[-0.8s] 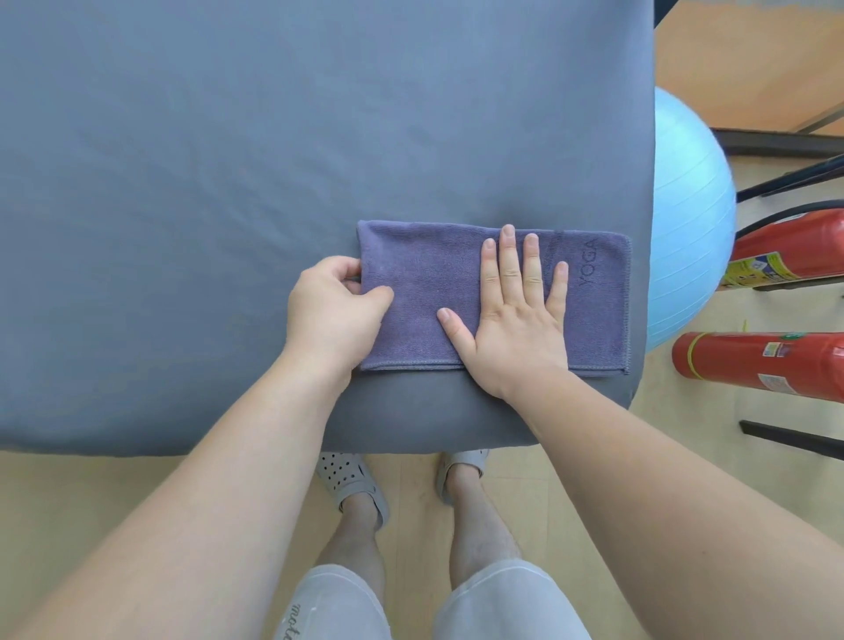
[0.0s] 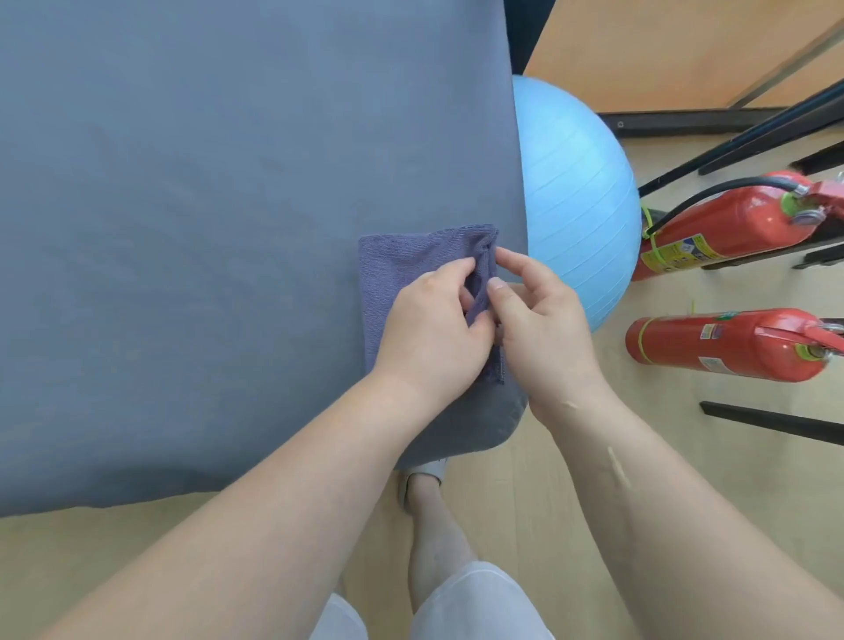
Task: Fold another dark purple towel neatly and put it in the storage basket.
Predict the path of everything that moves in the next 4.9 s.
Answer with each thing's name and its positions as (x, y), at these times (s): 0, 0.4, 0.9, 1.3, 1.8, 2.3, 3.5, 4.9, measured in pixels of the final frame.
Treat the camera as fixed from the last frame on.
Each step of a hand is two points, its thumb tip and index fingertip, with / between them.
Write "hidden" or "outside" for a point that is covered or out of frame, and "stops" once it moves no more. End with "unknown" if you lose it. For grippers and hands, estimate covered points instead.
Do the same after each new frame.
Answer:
dark purple towel: (430, 303) (435, 311) (433, 310) (427, 315) (359, 352) (353, 359) (351, 293) (358, 312)
left hand: (487, 301)/(485, 266) (450, 325)/(422, 258) (473, 352)/(412, 253) (456, 352)/(400, 254) (360, 373)/(310, 271) (344, 354)/(319, 290) (336, 355)/(306, 282) (333, 318)/(317, 267)
right hand: (496, 280)/(490, 251) (478, 300)/(484, 251) (436, 331)/(445, 261) (453, 288)/(449, 252) (413, 388)/(421, 358) (377, 362)/(380, 294) (374, 382)/(394, 285) (392, 311)/(351, 253)

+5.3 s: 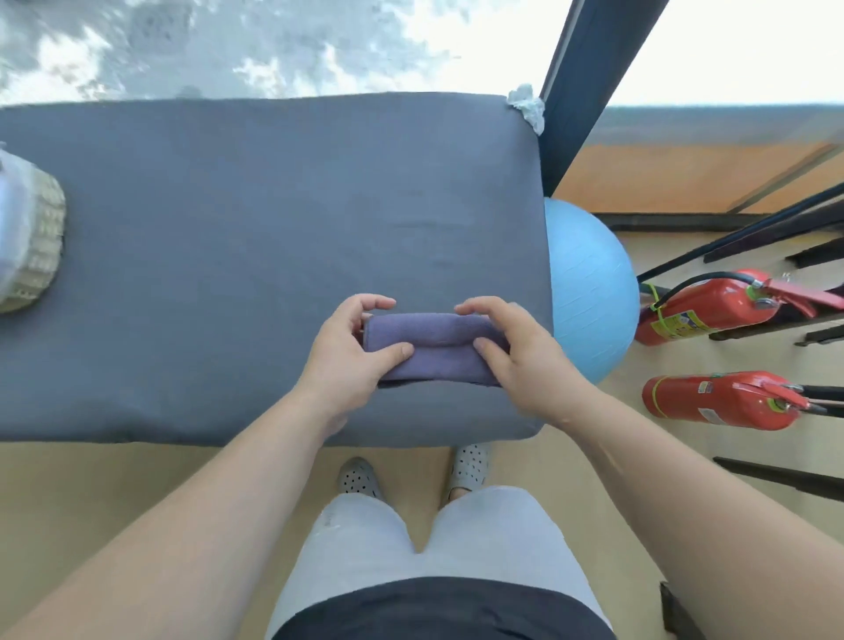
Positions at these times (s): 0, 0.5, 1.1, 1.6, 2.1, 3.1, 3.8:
dark purple towel: (437, 347) (305, 366) outside outside outside outside outside
left hand: (413, 348)/(398, 306) (238, 358)/(220, 287) outside outside outside outside outside
right hand: (483, 339)/(458, 313) (390, 346)/(338, 373) outside outside outside outside outside

